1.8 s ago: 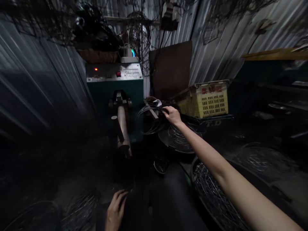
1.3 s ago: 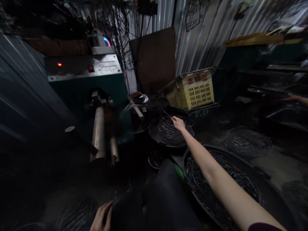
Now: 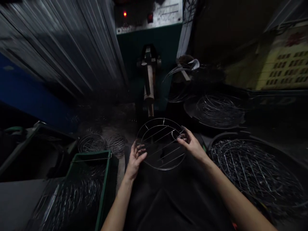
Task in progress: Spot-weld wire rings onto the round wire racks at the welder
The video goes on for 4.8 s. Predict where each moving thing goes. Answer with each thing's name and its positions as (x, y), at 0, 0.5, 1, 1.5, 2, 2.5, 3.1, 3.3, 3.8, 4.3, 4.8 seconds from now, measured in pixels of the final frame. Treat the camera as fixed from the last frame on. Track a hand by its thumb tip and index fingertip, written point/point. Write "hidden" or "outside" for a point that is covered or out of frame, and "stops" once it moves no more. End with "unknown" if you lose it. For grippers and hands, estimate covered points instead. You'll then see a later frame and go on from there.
round wire rack: (161, 144) (151, 140) (150, 125) (140, 135) (142, 135) (141, 133) (141, 132) (141, 131) (141, 131) (147, 136) (151, 140)
left hand: (145, 154)/(137, 141) (137, 140)/(139, 133) (136, 131)/(141, 125) (138, 127)/(142, 122) (140, 127)/(145, 123) (138, 125)/(143, 121) (141, 125)/(143, 121) (141, 126)/(143, 122) (142, 127)/(142, 118) (147, 131)/(149, 122) (150, 131)/(153, 124)
right hand: (178, 140)/(182, 128) (168, 142)/(178, 134) (168, 130)/(179, 122) (177, 130)/(180, 120) (156, 111)/(155, 111) (153, 109)/(154, 110) (154, 109)/(155, 108) (156, 108)/(155, 105) (155, 110)/(155, 107) (159, 112)/(160, 111) (165, 114)/(166, 115)

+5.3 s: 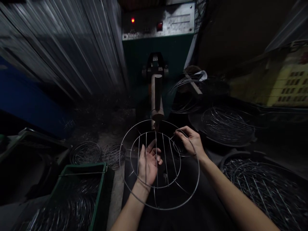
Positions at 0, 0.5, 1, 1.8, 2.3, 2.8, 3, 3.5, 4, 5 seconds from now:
round wire rack: (157, 162) (155, 158) (155, 159) (155, 157) (154, 156) (153, 156) (156, 156) (155, 156) (154, 155) (155, 158)
left hand: (146, 144)/(157, 140) (157, 141)/(160, 140) (158, 142)/(158, 141) (158, 139)/(158, 139) (158, 140)/(158, 139) (159, 140)/(159, 139) (159, 140)/(159, 139) (158, 139)/(158, 139) (159, 139)/(159, 139) (157, 141)/(157, 140)

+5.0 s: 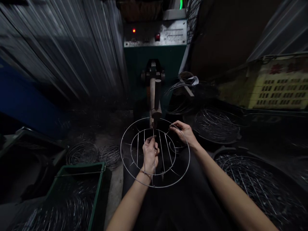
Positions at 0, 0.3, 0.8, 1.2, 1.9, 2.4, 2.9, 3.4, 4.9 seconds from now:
round wire rack: (154, 152) (155, 151) (155, 150) (153, 150) (155, 155) (155, 169) (159, 162) (160, 163) (152, 165)
left hand: (156, 136)/(156, 136) (157, 136)/(156, 136) (157, 135)/(157, 136) (157, 135)/(156, 135) (158, 143)/(158, 142) (159, 155)/(161, 155) (162, 179)/(162, 176) (149, 178)/(146, 161) (153, 169)/(150, 163)
right hand: (170, 128)/(171, 128) (171, 127)/(171, 127) (171, 126)/(171, 127) (171, 126)/(171, 127) (175, 132)/(173, 133) (176, 142)/(174, 143) (180, 151)/(179, 152) (180, 154)/(181, 157) (183, 163)/(182, 165)

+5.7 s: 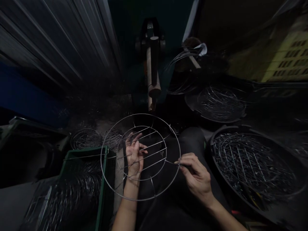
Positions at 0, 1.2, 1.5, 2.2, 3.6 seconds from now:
round wire rack: (141, 155) (141, 164) (142, 164) (141, 153) (136, 153)
left hand: (139, 142)/(133, 134) (140, 145)/(132, 135) (142, 144)/(134, 135) (140, 133)/(135, 128) (132, 135)/(124, 128)
right hand: (179, 163)/(176, 164) (177, 155)/(178, 155) (178, 156)/(178, 155) (164, 125)/(162, 124) (169, 139)/(168, 140)

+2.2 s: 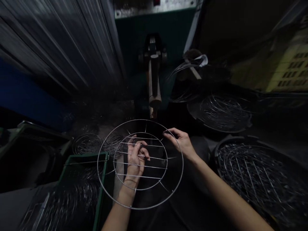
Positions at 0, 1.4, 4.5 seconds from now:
round wire rack: (141, 162) (135, 163) (128, 164)
pliers with yellow and black handles: (261, 218) (261, 218) (210, 208)
left hand: (140, 142)/(136, 136) (133, 143)/(125, 136) (134, 159)/(136, 156)
right hand: (164, 134)/(163, 133) (170, 149)/(169, 149) (208, 216)/(200, 205)

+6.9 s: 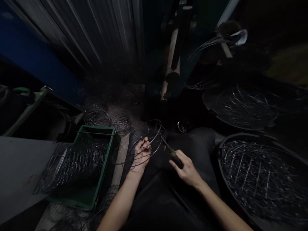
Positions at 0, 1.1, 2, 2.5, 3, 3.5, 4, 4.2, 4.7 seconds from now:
round wire rack: (139, 145) (139, 145) (150, 142) (150, 132) (152, 114) (153, 108) (150, 108) stops
left hand: (144, 140)/(143, 138) (143, 136)/(139, 131) (151, 128)/(142, 122) (148, 116)/(140, 112) (152, 95)/(141, 93) (154, 88)/(144, 85) (150, 93)/(141, 87) (151, 93)/(141, 88) (148, 91)/(140, 87)

